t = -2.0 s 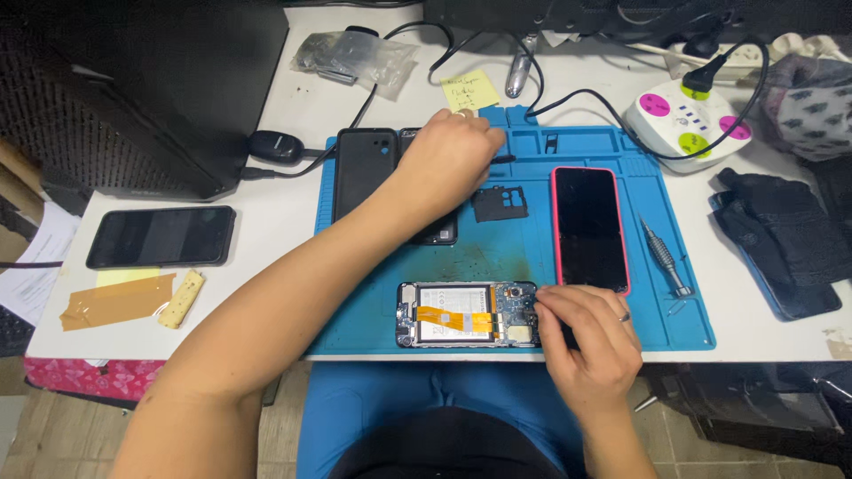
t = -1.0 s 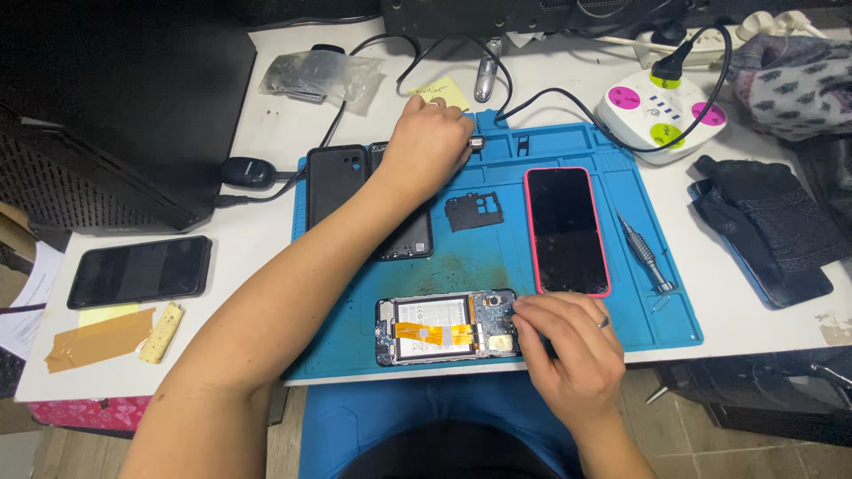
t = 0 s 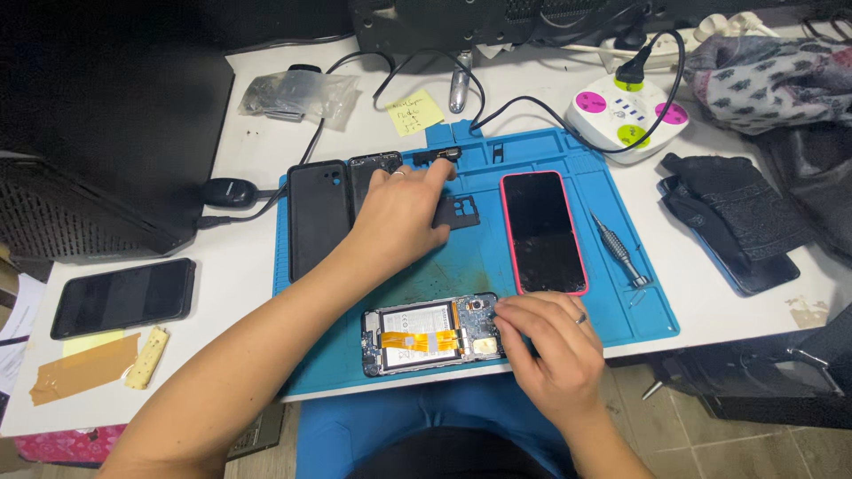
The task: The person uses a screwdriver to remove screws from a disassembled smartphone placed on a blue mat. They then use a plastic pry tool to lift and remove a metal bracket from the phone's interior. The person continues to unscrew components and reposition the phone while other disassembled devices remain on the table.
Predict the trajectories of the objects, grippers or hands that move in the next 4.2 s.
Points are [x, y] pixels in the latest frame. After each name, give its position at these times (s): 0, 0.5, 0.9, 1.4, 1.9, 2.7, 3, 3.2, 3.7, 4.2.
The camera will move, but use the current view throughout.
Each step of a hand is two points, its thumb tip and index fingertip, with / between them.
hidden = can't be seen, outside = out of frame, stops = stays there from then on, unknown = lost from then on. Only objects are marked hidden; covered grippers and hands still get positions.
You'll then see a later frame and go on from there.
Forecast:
black motherboard cover bracket: [458, 210] [450, 185] [444, 187] stops
narrow black speaker cover: [437, 156] [437, 156] [449, 154] [445, 132] [352, 340] [335, 346] [338, 341] [333, 334] [339, 322] [339, 320]
left hand: [443, 234]/[447, 182] [435, 205]/[435, 156] [437, 155]/[437, 146] [423, 140]/[423, 138] [377, 337]/[373, 282] [349, 380]/[345, 367] [362, 384]/[364, 371] [361, 383]/[358, 368] [350, 378]/[361, 362] [339, 377]/[358, 361]
right hand: [501, 318]/[500, 312] [500, 319]/[498, 311] [500, 319]/[498, 315] [503, 322]/[499, 320] [408, 327]/[401, 310] [366, 324]/[368, 315] [362, 324]/[361, 317] [361, 331]/[364, 325] [366, 348]/[360, 332] [358, 342]/[362, 333]

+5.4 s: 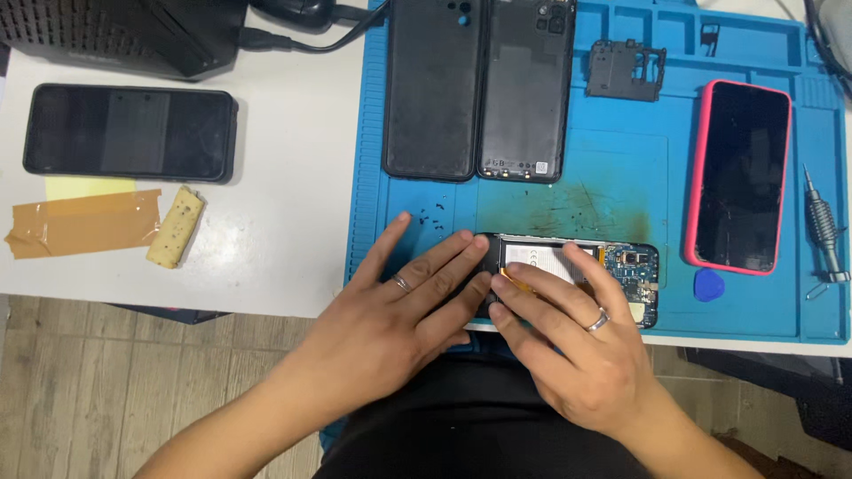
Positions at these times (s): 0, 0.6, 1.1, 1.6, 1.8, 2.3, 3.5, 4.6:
narrow black speaker cover: [489, 261] [476, 278] stops
left hand: [470, 319]/[488, 277] [368, 237]/[369, 217] [403, 225]/[405, 218] [428, 234]/[434, 235] [475, 242]/[475, 246] [483, 227]/[477, 243] [492, 251]/[486, 256] [489, 233]/[486, 237]
right hand: [515, 328]/[498, 315] [754, 300]/[725, 287] [820, 305]/[803, 280] [825, 311]/[813, 289] [821, 312]/[804, 283] [817, 312]/[790, 290] stops

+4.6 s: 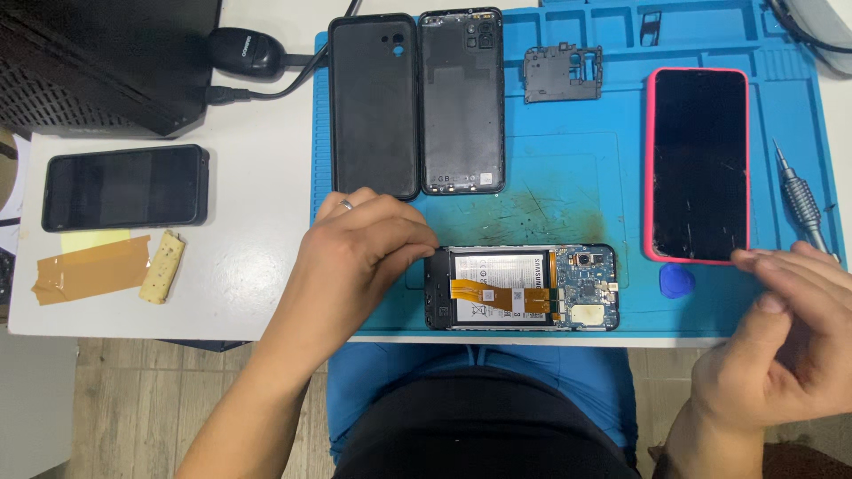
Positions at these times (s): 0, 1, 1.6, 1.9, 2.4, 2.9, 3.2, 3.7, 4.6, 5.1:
gray precision screwdriver: [799, 200] [799, 200] [799, 200] [799, 200] [799, 200] [799, 200] [820, 200] [810, 178] [824, 177] [820, 181]
left hand: [433, 243]/[433, 248] [427, 258]/[436, 247] [427, 262]/[434, 249] [424, 253]/[428, 250] [417, 259]/[423, 251] [362, 225]/[369, 233] [350, 216]/[358, 230] [339, 224]/[340, 219] [381, 233]/[382, 236] [441, 242]/[444, 246]
right hand: [785, 300]/[762, 276] [785, 296]/[762, 274] [784, 291]/[759, 272] [784, 291]/[757, 271] [787, 292]/[762, 270] outside [809, 250]/[849, 232] [796, 206]/[825, 195] [821, 209]/[819, 189] [819, 210]/[831, 191]

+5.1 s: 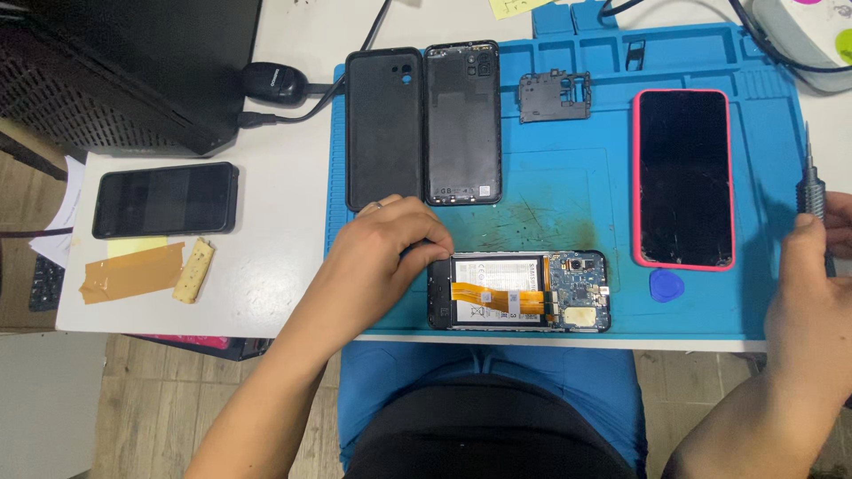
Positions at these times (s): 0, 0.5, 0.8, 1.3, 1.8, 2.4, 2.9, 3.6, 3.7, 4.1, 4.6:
left hand: [446, 249]/[449, 253] [449, 250]/[454, 253] [446, 251]/[453, 252] [436, 254]/[440, 251] [376, 248]/[376, 243] [391, 256]/[391, 253] [393, 247]/[388, 256] [429, 282]/[427, 283] [432, 281]/[429, 281] [433, 279]/[426, 282] [430, 285]/[433, 280]
right hand: [812, 221]/[823, 202] [816, 221]/[828, 201] [814, 220]/[826, 199] [815, 221]/[825, 201] [815, 214]/[799, 234] [814, 219]/[799, 208] [817, 218]/[800, 241] [813, 217]/[801, 223] [813, 219]/[805, 211] [812, 227]/[809, 202] [810, 222]/[812, 201]

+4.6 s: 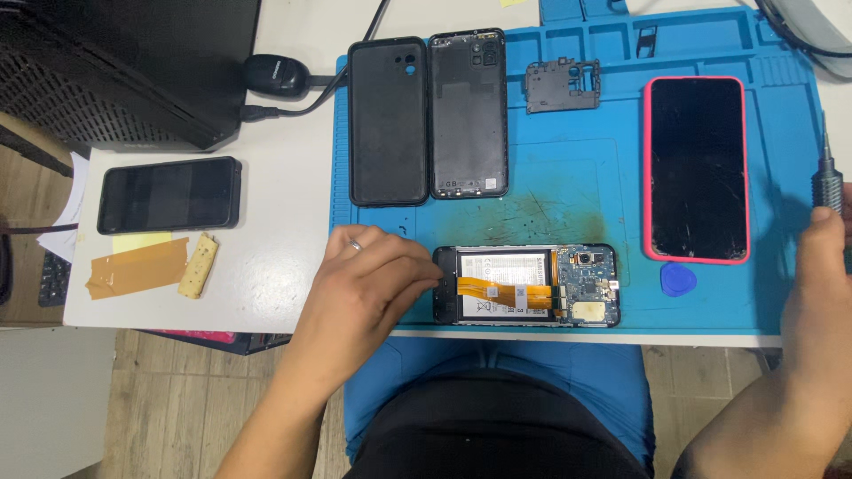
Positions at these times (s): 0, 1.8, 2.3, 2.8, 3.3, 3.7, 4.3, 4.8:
gray precision screwdriver: [827, 185] hidden [824, 187] [823, 187] [822, 188] [821, 187] [724, 189] [610, 191]
left hand: [436, 280]/[439, 275] [400, 247]/[395, 252] [451, 271]/[446, 273] [454, 271]/[453, 269] [440, 275]/[449, 265] [448, 285]/[451, 272] [406, 273]/[410, 270] [449, 339]/[445, 306]

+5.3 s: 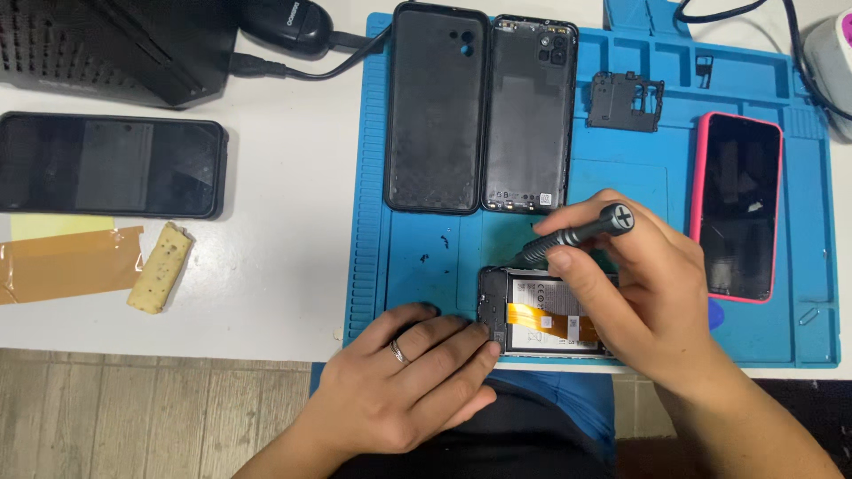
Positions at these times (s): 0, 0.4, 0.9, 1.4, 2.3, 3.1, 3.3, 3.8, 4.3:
gray precision screwdriver: [562, 239] [560, 242] [555, 246] [539, 254] [532, 264] [593, 263] [561, 226] [526, 223] [531, 238]
right hand: [554, 246]/[543, 231] [552, 250]/[542, 231] [536, 253]/[530, 236] [531, 255]/[511, 240] [537, 261]/[492, 259] [512, 243]/[572, 266] [496, 234]/[514, 235] [500, 243]/[484, 224] [544, 238]/[496, 236]

